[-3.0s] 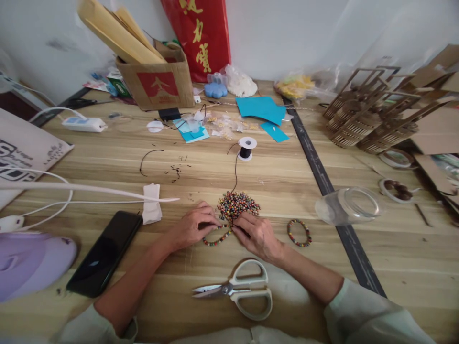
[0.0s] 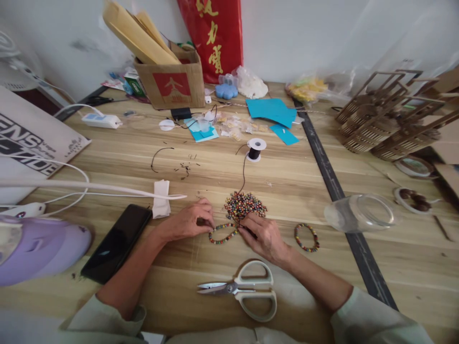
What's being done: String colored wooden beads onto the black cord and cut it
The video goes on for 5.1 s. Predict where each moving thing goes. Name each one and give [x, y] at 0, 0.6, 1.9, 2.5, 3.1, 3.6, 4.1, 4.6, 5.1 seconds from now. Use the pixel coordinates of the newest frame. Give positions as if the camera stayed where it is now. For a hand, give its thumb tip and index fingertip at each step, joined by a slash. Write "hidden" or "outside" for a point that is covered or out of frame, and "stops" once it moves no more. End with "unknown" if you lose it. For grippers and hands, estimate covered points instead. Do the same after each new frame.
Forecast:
left hand: [215, 230]/[214, 232] [214, 230]/[212, 233] [215, 234]/[214, 239] [213, 235]/[214, 239] [214, 238]/[216, 241] [218, 240]/[219, 242] [224, 241]/[222, 242] [222, 239]/[223, 240] [229, 238]/[227, 241]

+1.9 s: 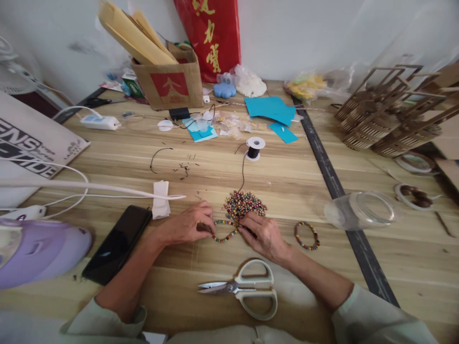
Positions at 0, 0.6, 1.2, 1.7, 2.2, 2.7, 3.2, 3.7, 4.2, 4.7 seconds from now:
left hand: [215, 234]/[214, 239] [213, 235]/[214, 239] [214, 238]/[216, 241] [218, 240]/[219, 242] [224, 240]/[222, 241] [222, 238]/[223, 239] [229, 237]/[227, 240] [228, 236]/[228, 238] [232, 237]/[231, 237] [235, 235]/[232, 234]

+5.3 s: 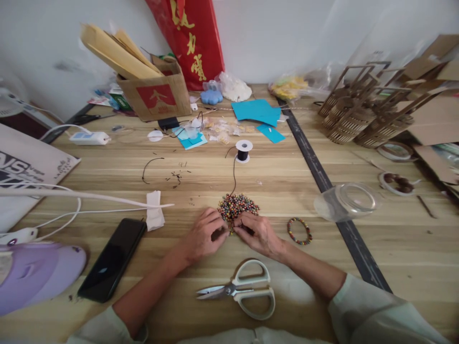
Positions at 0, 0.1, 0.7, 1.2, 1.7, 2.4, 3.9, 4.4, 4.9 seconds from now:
black cord strung with colored beads: [222, 232] [222, 232] [224, 228] [222, 233] [225, 248] [224, 249] [220, 249] [222, 249] [223, 239]
left hand: [227, 231]/[227, 233] [226, 228]/[228, 227] [233, 232]/[231, 234] [235, 234]/[229, 238] [238, 231]/[231, 235] [234, 233]/[230, 238] [204, 216]/[203, 219] [219, 217]/[225, 212] [243, 238]/[239, 239]
right hand: [235, 228]/[235, 232] [235, 228]/[235, 232] [236, 230]/[234, 234] [237, 232]/[237, 236] [236, 226]/[238, 230] [235, 230]/[236, 234] [235, 236]/[232, 237] [236, 233]/[238, 233] [245, 233]/[243, 235]

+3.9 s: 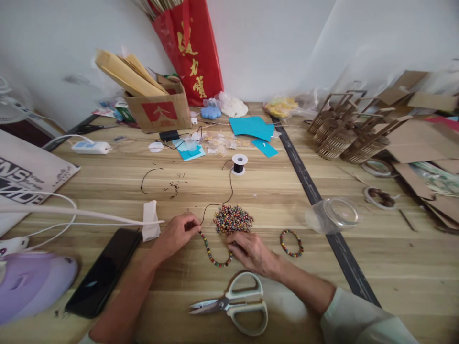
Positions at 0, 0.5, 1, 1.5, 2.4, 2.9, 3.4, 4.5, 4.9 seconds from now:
black cord strung with colored beads: [215, 261] [216, 260] [218, 250] [223, 269] stops
left hand: [200, 227]/[199, 230] [215, 228]/[221, 223] [237, 250]/[233, 250] [234, 257]/[234, 258] [244, 248]/[239, 251] [240, 246]/[237, 251] [238, 246]/[237, 250] stops
right hand: [230, 247]/[226, 249] [231, 244]/[232, 245] [240, 244]/[237, 246] [251, 247]/[248, 246] [248, 243]/[247, 246] [251, 243]/[247, 246] [247, 243]/[246, 244] [246, 248]/[244, 248] [245, 247]/[243, 247]

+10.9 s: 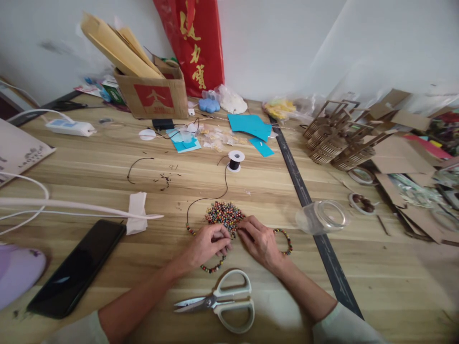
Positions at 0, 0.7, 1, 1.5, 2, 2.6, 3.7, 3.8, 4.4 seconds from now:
small wooden bead: [237, 229] [236, 235] [235, 240] stops
right hand: [240, 231]/[235, 229] [238, 236]/[235, 235] [237, 244]/[235, 243] [236, 244]/[234, 245] stops

